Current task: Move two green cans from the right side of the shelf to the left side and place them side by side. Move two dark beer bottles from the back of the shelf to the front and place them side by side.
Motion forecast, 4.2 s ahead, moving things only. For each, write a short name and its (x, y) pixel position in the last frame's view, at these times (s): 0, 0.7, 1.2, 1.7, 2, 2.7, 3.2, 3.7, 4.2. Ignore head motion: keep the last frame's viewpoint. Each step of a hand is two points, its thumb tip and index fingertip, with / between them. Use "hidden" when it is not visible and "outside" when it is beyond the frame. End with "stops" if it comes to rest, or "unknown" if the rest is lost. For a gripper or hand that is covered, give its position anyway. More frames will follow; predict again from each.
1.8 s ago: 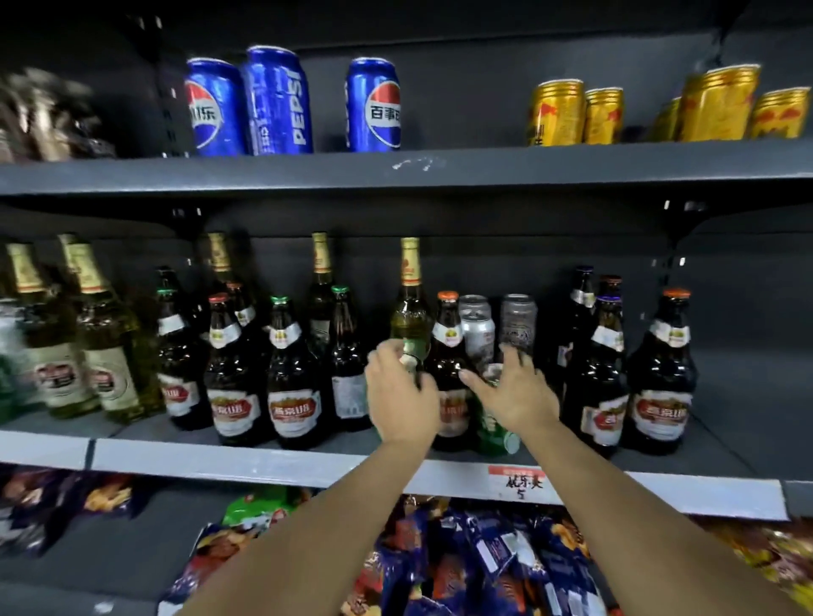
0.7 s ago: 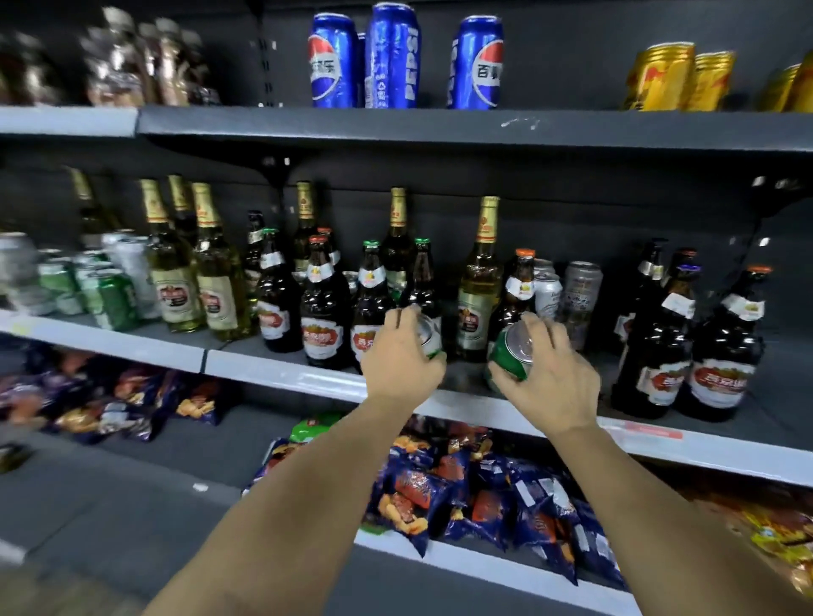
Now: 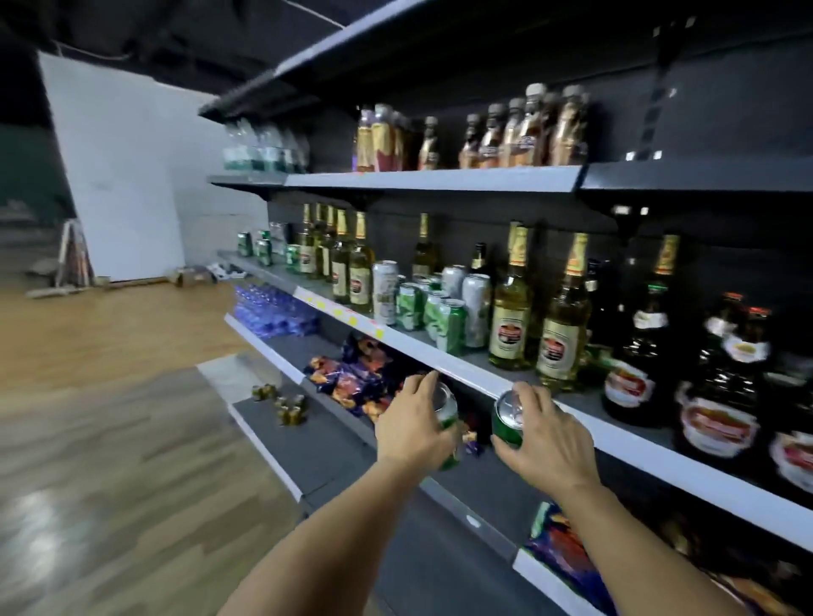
green beer can: (442, 425) (307, 334) (280, 277) (299, 262) (305, 265) hidden hidden hidden hidden
green beer can: (511, 424) (336, 316) (302, 273) (312, 262) (321, 269) stops
left hand: (460, 411)/(434, 363) (311, 327)/(308, 314) (284, 275)/(276, 266) (303, 260)/(300, 248) (311, 264)/(308, 249) (310, 257)/(311, 250) (349, 287)/(362, 283) (431, 297)/(442, 285) (463, 265)/(465, 255)
right hand: (484, 427)/(509, 377) (323, 317)/(340, 289) (294, 277)/(303, 254) (306, 263)/(318, 245) (315, 266)/(328, 249) (314, 275)/(321, 266) (371, 321)/(376, 310) (466, 365)/(466, 355) (480, 301)/(484, 291)

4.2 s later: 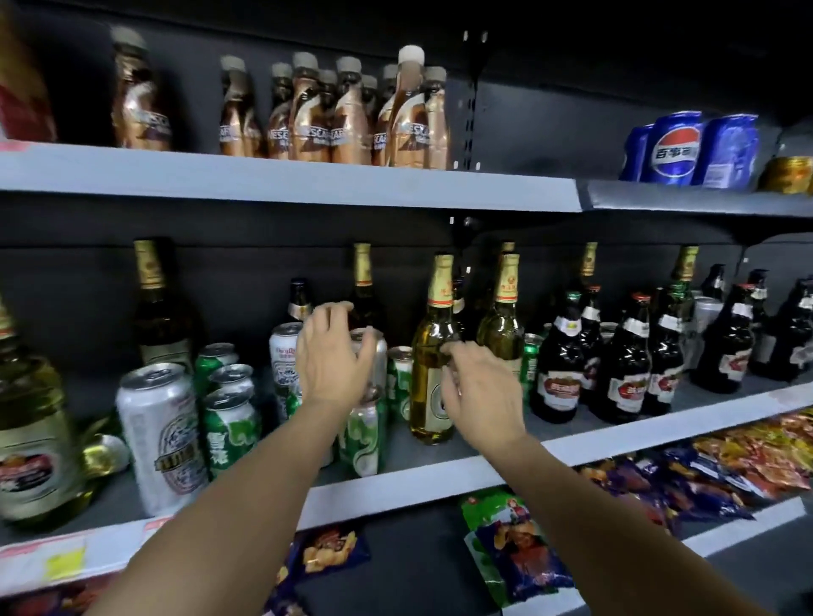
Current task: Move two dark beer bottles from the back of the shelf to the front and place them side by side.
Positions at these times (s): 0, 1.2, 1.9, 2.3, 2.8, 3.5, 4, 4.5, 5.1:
dark beer bottle with blue cap: (299, 312) (298, 305) (241, 255) (242, 274) (367, 307) (676, 387) outside outside (751, 336)
left hand: (366, 328)/(349, 308) (269, 309)/(271, 304) unknown
right hand: (446, 374)/(446, 358) (295, 303)/(308, 307) (230, 255)/(250, 244) (228, 269)/(246, 243) (361, 294)/(390, 255) (682, 453)/(693, 374) outside (802, 358)/outside (746, 348)/(758, 333)

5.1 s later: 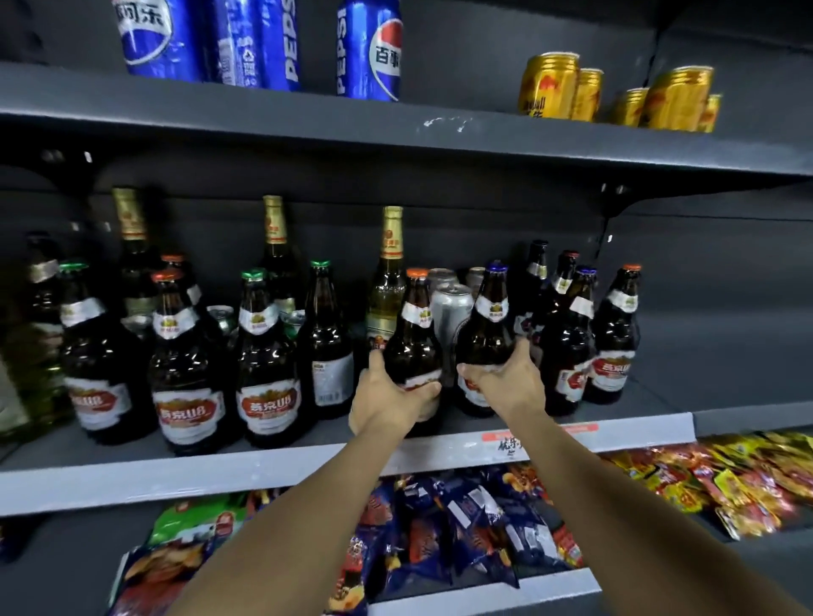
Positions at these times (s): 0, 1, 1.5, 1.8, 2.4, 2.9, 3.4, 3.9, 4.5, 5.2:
dark beer bottle with orange cap: (414, 356) (400, 359) (400, 359) (398, 363) (428, 355) (428, 354) (428, 357) (422, 354) (401, 328) (402, 329)
yellow beer bottle: (387, 295) (387, 295) (387, 295) (387, 295) (390, 308) (380, 312) (378, 298) (377, 302) (352, 264) (352, 254)
left hand: (437, 380)/(389, 356) (352, 366)/(323, 347) (327, 302)/(327, 270) (369, 320)/(368, 289) (424, 262)/(395, 264) (395, 257)/(375, 263) (397, 235)/(372, 244) (394, 241)/(375, 248) (365, 214)/(347, 208) (366, 191)/(349, 187)
right hand: (458, 362)/(509, 342) (357, 330)/(362, 295) (384, 199)/(403, 195) (376, 303)/(396, 282) (413, 302)/(418, 273) (418, 304)/(423, 274) (427, 295)/(425, 269) (419, 307)/(416, 282) (394, 278)/(399, 274) (357, 259)/(373, 212)

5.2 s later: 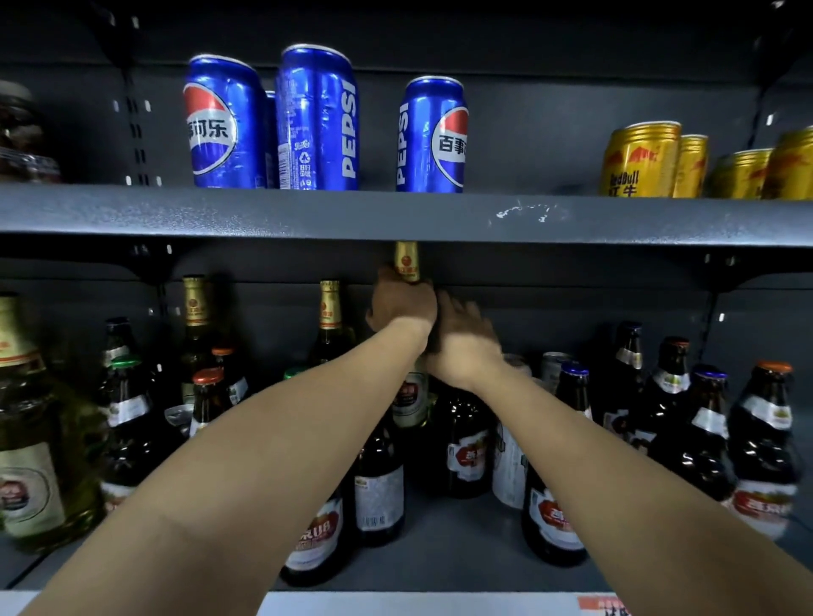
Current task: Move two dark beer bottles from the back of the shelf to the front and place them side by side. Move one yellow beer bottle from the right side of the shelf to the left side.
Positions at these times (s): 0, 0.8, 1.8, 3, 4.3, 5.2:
yellow beer bottle: (408, 343) (414, 365) (434, 420) hidden outside outside
left hand: (424, 276)/(406, 271) (374, 389)/(366, 372) (385, 354)/(383, 344) unknown
right hand: (412, 349)/(431, 297) (386, 383)/(431, 334) (401, 420)/(461, 360) unknown

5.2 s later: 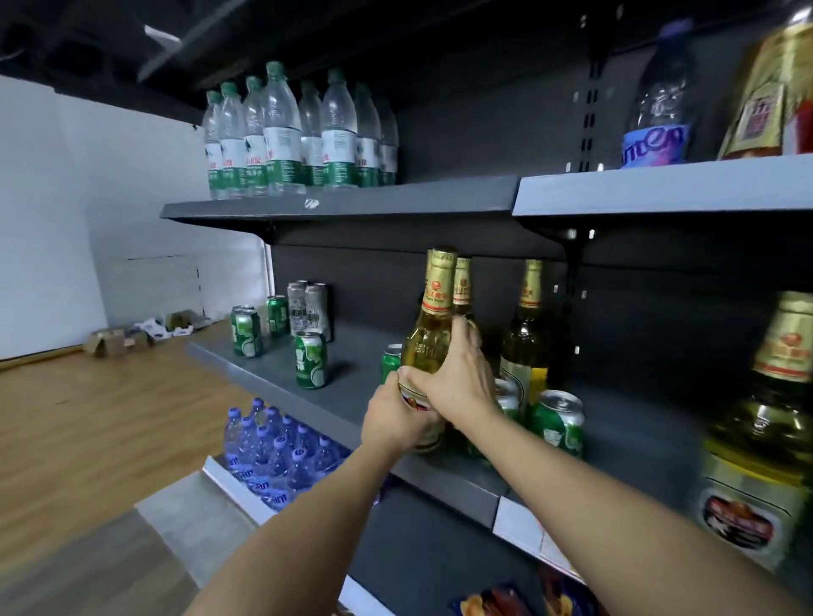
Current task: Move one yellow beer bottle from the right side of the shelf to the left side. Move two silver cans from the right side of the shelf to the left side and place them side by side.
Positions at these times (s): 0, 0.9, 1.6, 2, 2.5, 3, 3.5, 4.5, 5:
yellow beer bottle: (428, 356) (404, 349) (414, 356) stops
left hand: (444, 409)/(416, 389) (421, 394)/(402, 382) (577, 571)/(557, 536) unknown
right hand: (401, 368)/(446, 317) (390, 351)/(435, 308) outside unknown

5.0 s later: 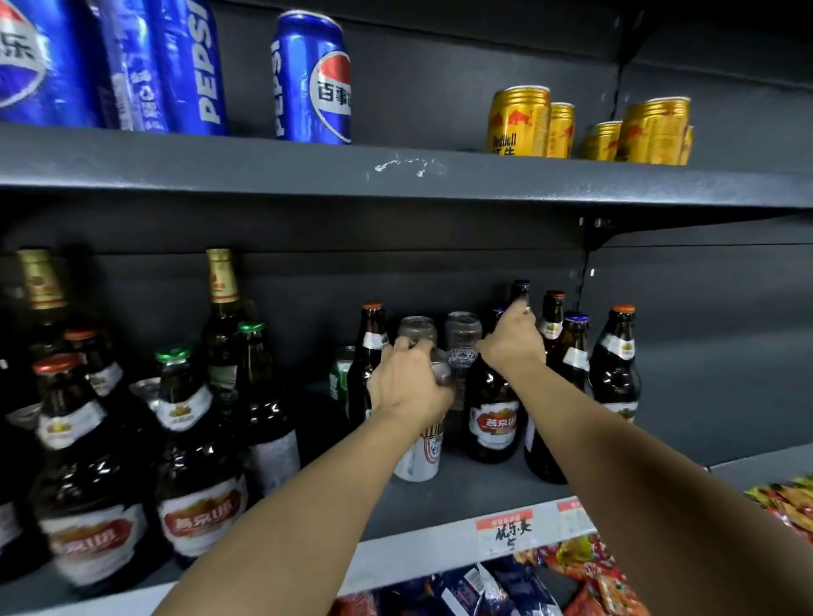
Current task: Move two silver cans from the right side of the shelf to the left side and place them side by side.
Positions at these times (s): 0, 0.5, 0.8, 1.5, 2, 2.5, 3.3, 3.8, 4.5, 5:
dark beer bottle with blue cap: (492, 396) (499, 361) (499, 361) (499, 361) (499, 361) (499, 361) hidden hidden hidden hidden
dark beer bottle with orange cap: (368, 368) (378, 370) (343, 357) (311, 360) (311, 360) (311, 360) (311, 360) hidden hidden hidden
tall silver can: (420, 429) (368, 439) (371, 437) (370, 437) (368, 436) (372, 437) hidden hidden hidden hidden
tall silver can: (417, 337) (417, 337) (417, 337) (417, 337) (408, 377) (429, 435) hidden hidden hidden hidden
left hand: (445, 383)/(434, 343) (386, 391)/(359, 354) (390, 389)/(363, 346) (389, 386)/(367, 339) (388, 386)/(367, 346) (395, 400)/(380, 357) unknown
right hand: (480, 343)/(518, 306) (345, 321)/(365, 333) (319, 323)/(331, 319) (367, 288)/(387, 300) (395, 361)/(402, 324) (401, 377)/(417, 338) unknown

